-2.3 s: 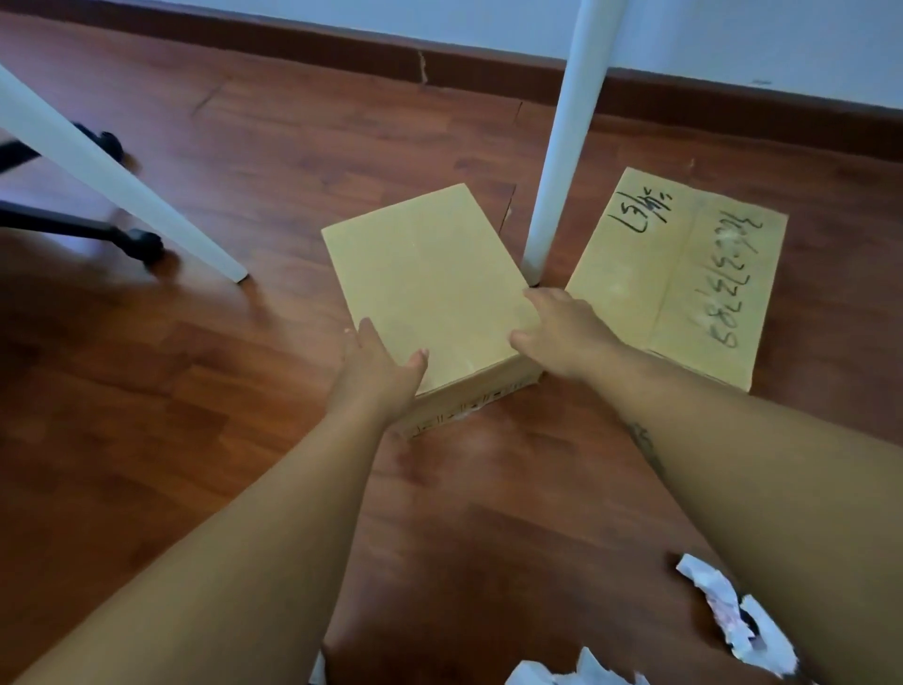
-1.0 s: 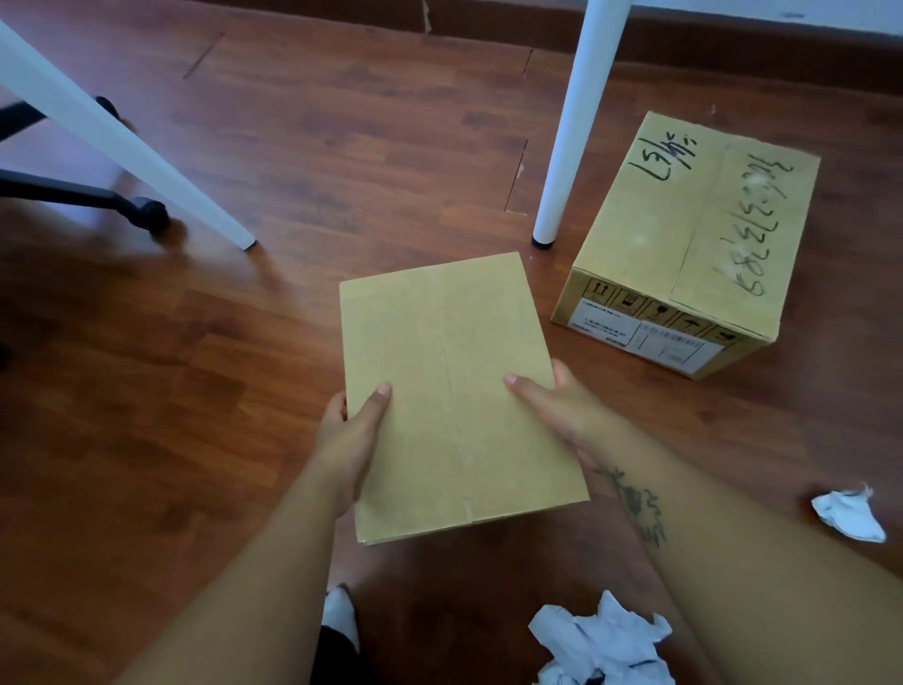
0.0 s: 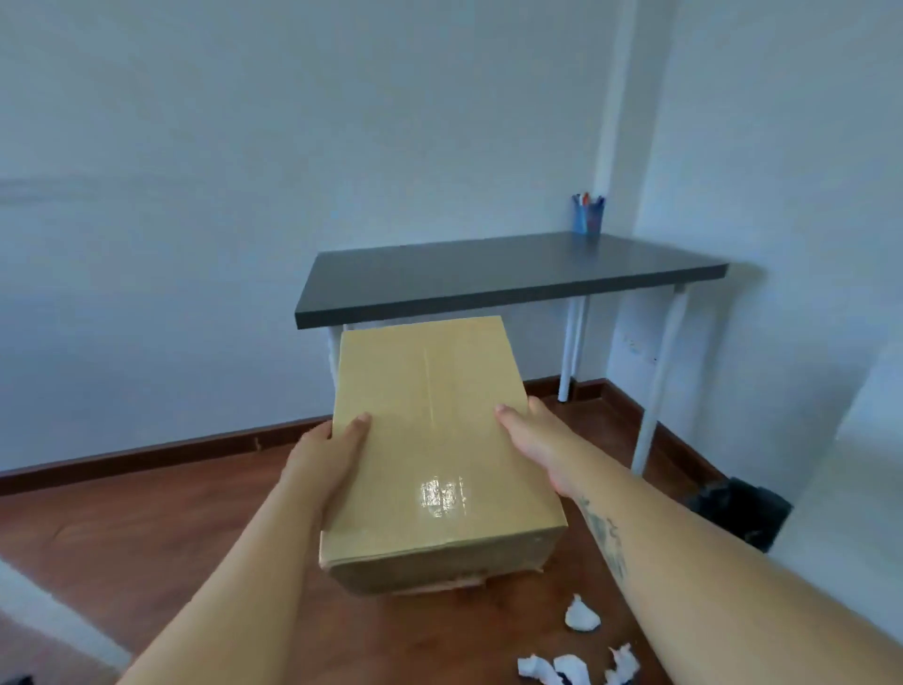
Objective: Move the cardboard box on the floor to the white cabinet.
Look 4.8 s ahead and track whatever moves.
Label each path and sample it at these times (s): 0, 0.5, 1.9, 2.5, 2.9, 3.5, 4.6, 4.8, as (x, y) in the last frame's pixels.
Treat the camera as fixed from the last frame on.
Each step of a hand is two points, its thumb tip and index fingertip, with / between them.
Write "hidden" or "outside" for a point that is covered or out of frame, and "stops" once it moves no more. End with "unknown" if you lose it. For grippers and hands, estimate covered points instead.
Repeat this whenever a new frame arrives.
plain-topped cardboard box: (433, 449) (820, 333) hidden hidden hidden outside hidden hidden
left hand: (363, 406)/(360, 429) (716, 224)/(690, 267) unknown
right hand: (498, 401)/(508, 404) outside unknown

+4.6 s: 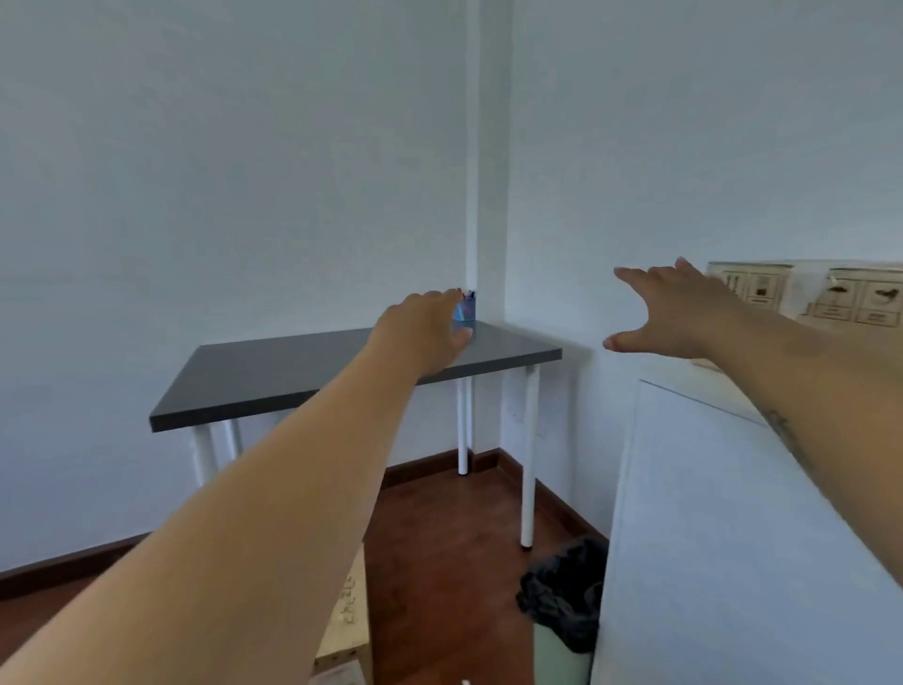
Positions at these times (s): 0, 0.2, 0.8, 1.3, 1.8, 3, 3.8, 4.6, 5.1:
cardboard box with handwriting and shipping label: (346, 621) (346, 621) (346, 621) (346, 621) (317, 610) (321, 644) (347, 629) (584, 373) hidden
left hand: (466, 326)/(457, 293) (348, 384)/(336, 350) (254, 575)/(244, 542) (291, 636)/(284, 614) (300, 637)/(288, 621) (271, 675)/outside (285, 636)/(293, 641) (456, 296)/(465, 336) outside
right hand: (603, 342)/(620, 265) (467, 369)/(477, 301) (356, 533)/(361, 478) (356, 618)/(359, 578) (343, 627)/(352, 599) (355, 644)/(361, 648) (394, 609)/(400, 607) (703, 293)/(689, 295) unknown

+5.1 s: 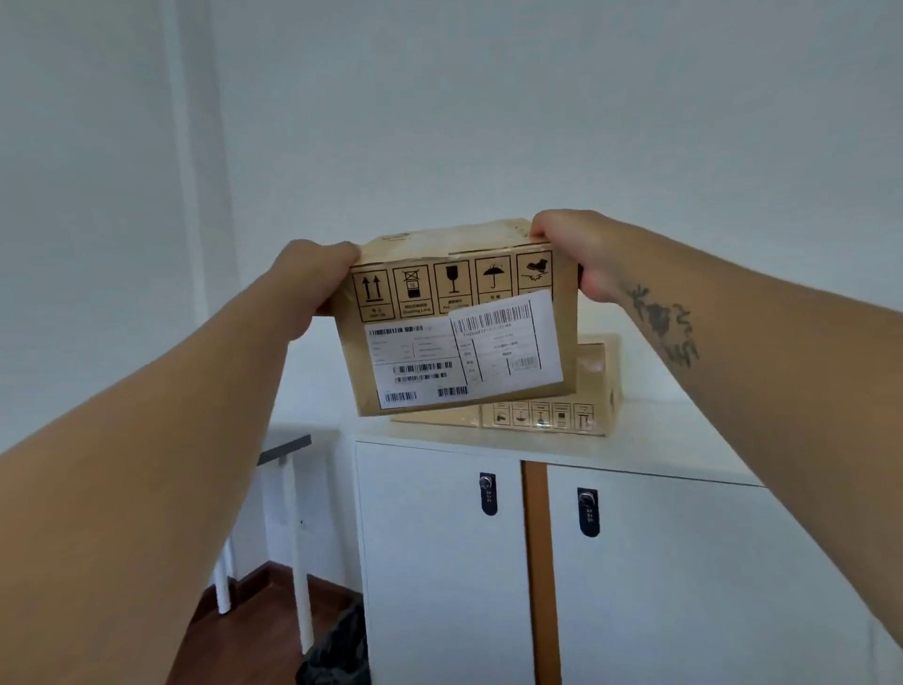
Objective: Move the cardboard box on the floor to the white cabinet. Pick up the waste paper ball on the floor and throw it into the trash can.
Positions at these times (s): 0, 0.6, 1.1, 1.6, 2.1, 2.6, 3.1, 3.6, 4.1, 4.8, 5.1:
cardboard box with handwriting and shipping label: (459, 322) (769, 350) (708, 397) (689, 382) (686, 381) (683, 380) (695, 385) (707, 381) hidden hidden hidden
left hand: (358, 250)/(356, 269) (641, 278)/(635, 300) (625, 315)/(614, 355) (617, 342)/(603, 342) (572, 342)/(554, 323) (497, 345)/(481, 348) (506, 346)/(484, 347) (501, 366)/(480, 350) (332, 466)/(308, 445) outside outside
right hand: (533, 240)/(530, 242) (862, 263)/(862, 265) (760, 308)/(777, 346) (706, 330)/(730, 350) (676, 334)/(694, 338) (651, 352)/(663, 329) (663, 350)/(681, 336) (619, 345)/(626, 314) (413, 433)/(413, 400) (247, 681)/(252, 633) outside

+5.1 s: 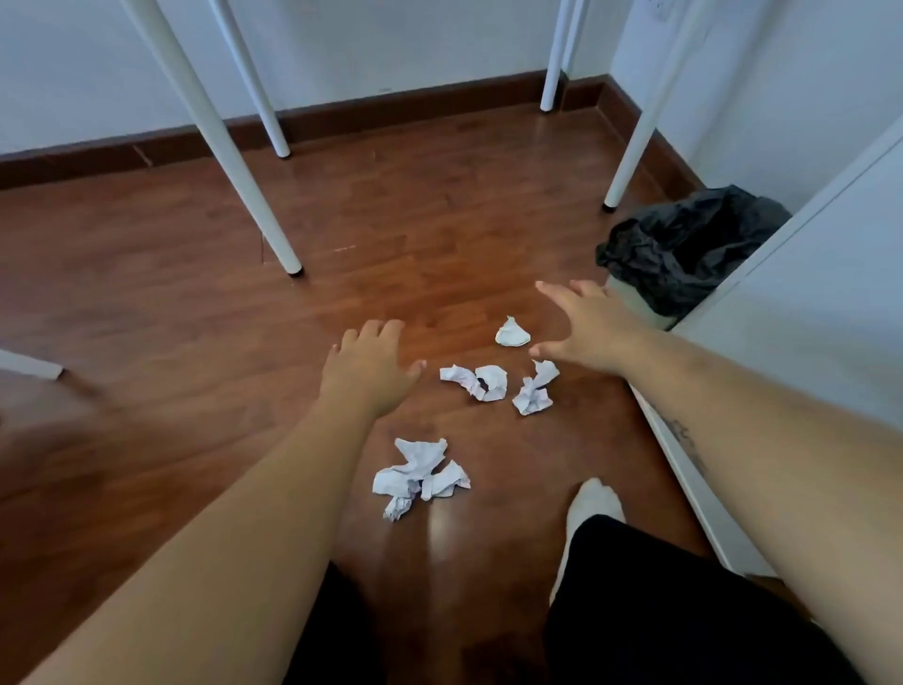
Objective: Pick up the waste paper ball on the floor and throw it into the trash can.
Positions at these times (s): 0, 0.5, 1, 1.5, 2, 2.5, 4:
large crumpled white paper: (409, 473) (409, 473) (426, 459) (447, 394) (459, 363) (587, 192) (686, 233)
small crumpled white paper: (446, 480) (446, 480) (491, 460) (518, 416) (532, 401) (661, 186) (691, 256)
crumpled white paper wad: (532, 400) (532, 400) (532, 400) (532, 400) (588, 312) (682, 165) hidden
left hand: (422, 359)/(398, 322) (391, 496)/(390, 431) (420, 493)/(424, 461) (457, 425)/(443, 404) (467, 387)/(458, 369) (577, 229)/(579, 195) (698, 232)/(685, 233)
right hand: (528, 350)/(539, 279) (452, 471)/(455, 434) (494, 459)/(496, 456) (531, 412)/(523, 408) (527, 402)/(526, 397) (667, 191)/(679, 205) (701, 266)/(724, 238)

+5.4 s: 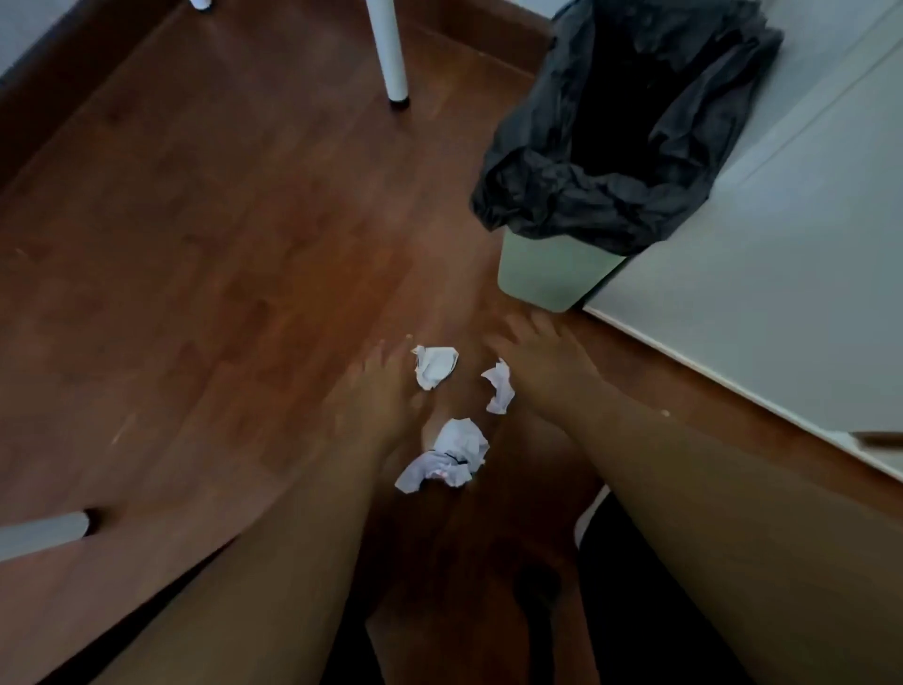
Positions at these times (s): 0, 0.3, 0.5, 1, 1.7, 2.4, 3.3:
twisted white paper scrap: (498, 386) (498, 386) (496, 403) (521, 528) (539, 555) (563, 382) (641, 64)
crumpled paper with pink marks: (430, 470) (430, 470) (445, 481) (446, 381) (456, 415) (494, 307) (597, 142)
crumpled white paper ball: (463, 442) (463, 442) (463, 442) (466, 458) (521, 535) (546, 334) (602, 164)
left hand: (429, 386)/(406, 333) (440, 488)/(429, 426) (430, 473)/(426, 480) (427, 378)/(428, 367) (437, 421)/(429, 412) (479, 318)/(472, 303) (593, 111)/(581, 75)
right hand: (513, 375)/(500, 341) (485, 409)/(470, 388) (509, 407)/(502, 385) (486, 484)/(465, 455) (523, 530)/(524, 532) (548, 342)/(544, 338) (644, 115)/(639, 75)

